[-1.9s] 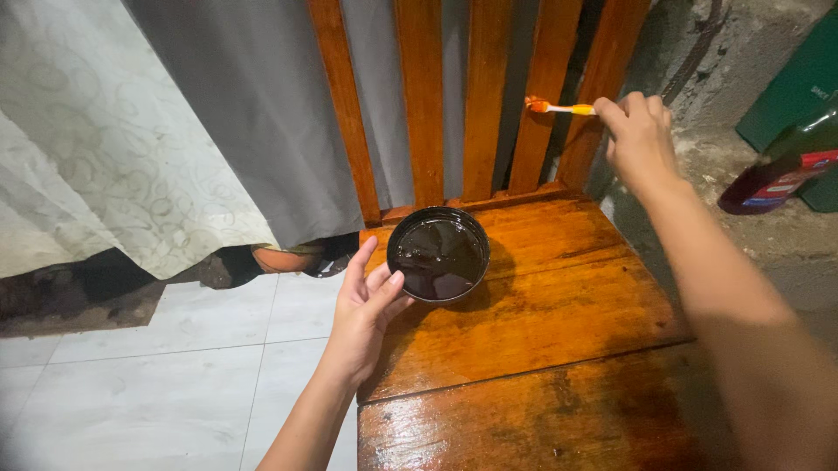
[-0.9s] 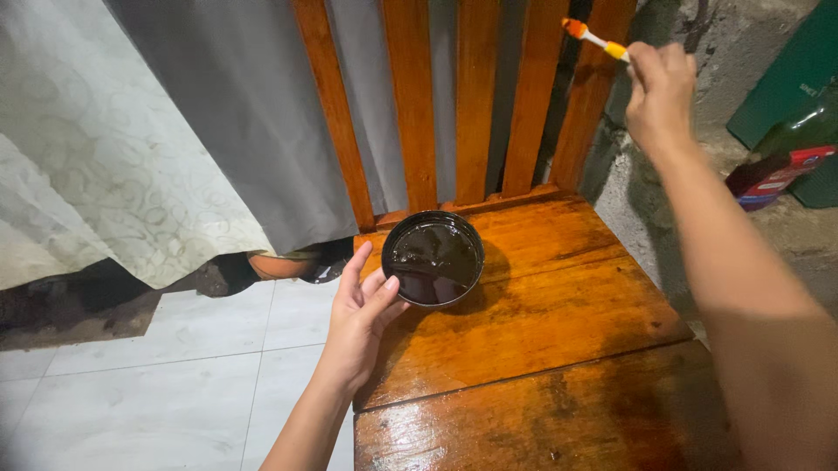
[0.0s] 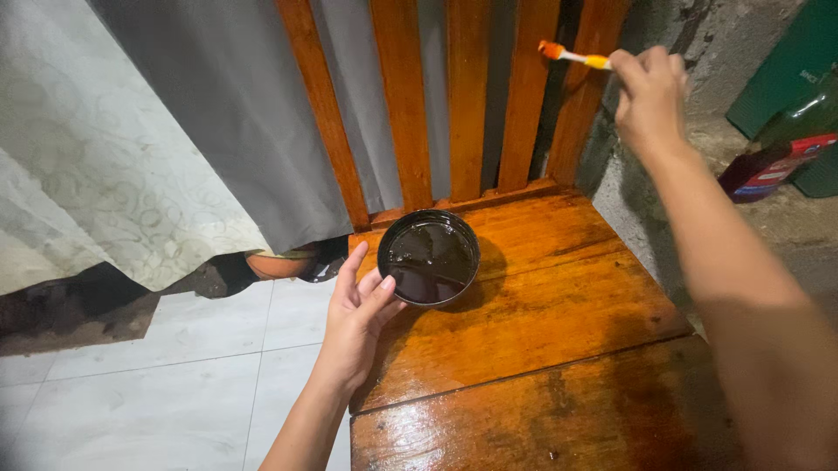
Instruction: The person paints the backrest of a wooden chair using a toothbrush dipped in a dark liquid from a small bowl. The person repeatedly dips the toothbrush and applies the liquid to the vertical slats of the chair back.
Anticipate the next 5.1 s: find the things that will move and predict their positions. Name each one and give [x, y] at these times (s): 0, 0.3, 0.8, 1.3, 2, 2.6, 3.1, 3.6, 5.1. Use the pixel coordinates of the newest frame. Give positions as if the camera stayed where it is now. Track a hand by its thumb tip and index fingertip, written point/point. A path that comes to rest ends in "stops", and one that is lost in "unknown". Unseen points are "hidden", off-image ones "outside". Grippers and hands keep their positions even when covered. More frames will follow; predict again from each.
yellow and white toothbrush: [598, 62] [585, 107] [575, 88] [571, 138] [562, 143] [562, 138] [560, 154] [565, 119] [575, 148]
right hand: [626, 87]/[610, 75] [616, 127]/[596, 108] [602, 106]/[590, 95] [601, 147]/[581, 135] [595, 161]/[572, 142] [592, 156]/[572, 136] [595, 168]/[571, 150] [592, 137]/[578, 122] [602, 159]/[585, 148]

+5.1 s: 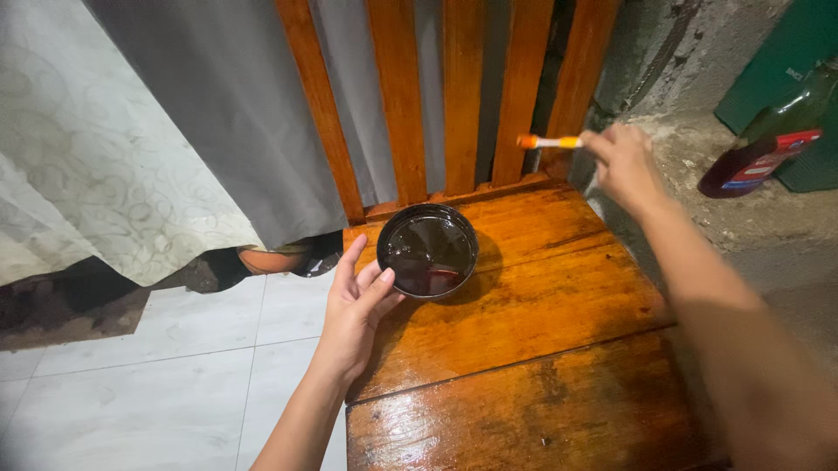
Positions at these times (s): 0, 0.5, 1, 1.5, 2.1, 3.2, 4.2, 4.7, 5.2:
yellow and white toothbrush: [571, 143] [569, 146] [566, 135] [551, 160] [543, 172] [553, 179] [566, 179] [565, 141] [551, 196]
right hand: [598, 155]/[582, 143] [595, 159]/[578, 144] [590, 155]/[574, 137] [583, 176]/[561, 157] [574, 181]/[552, 166] [584, 185]/[563, 174] [598, 191]/[579, 176] [571, 157]/[559, 157] [561, 204]/[553, 211]

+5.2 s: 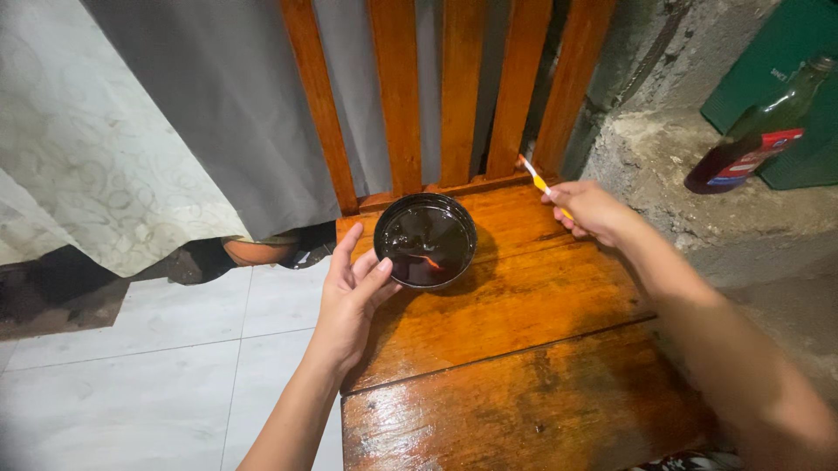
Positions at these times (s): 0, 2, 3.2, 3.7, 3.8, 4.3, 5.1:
small black bowl: [424, 241] [357, 249] [349, 300] [351, 299] [355, 297] [366, 289] [365, 304]
yellow and white toothbrush: [543, 187] [589, 224] [438, 307] [423, 300] [421, 298] [415, 308] [410, 313]
left hand: [383, 262]/[359, 224] [316, 263]/[286, 235] [318, 299]/[318, 275] [322, 304]/[327, 283] [326, 302]/[329, 281] [341, 299]/[315, 269] [354, 324]/[310, 270]
right hand: [553, 195]/[545, 203] [597, 242]/[577, 232] [456, 322]/[458, 316] [442, 311]/[443, 301] [440, 310]/[442, 299] [439, 320]/[429, 307] [432, 321]/[425, 310]

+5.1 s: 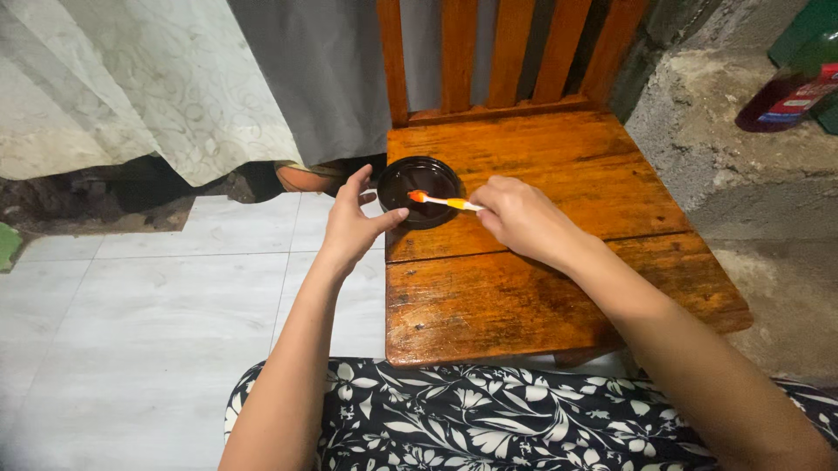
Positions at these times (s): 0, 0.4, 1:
left hand: [406, 215]/[367, 166] [394, 189]/[360, 159] [377, 177]/[350, 153]
right hand: [481, 213]/[476, 203] [480, 213]/[466, 199] [472, 206]/[470, 183]

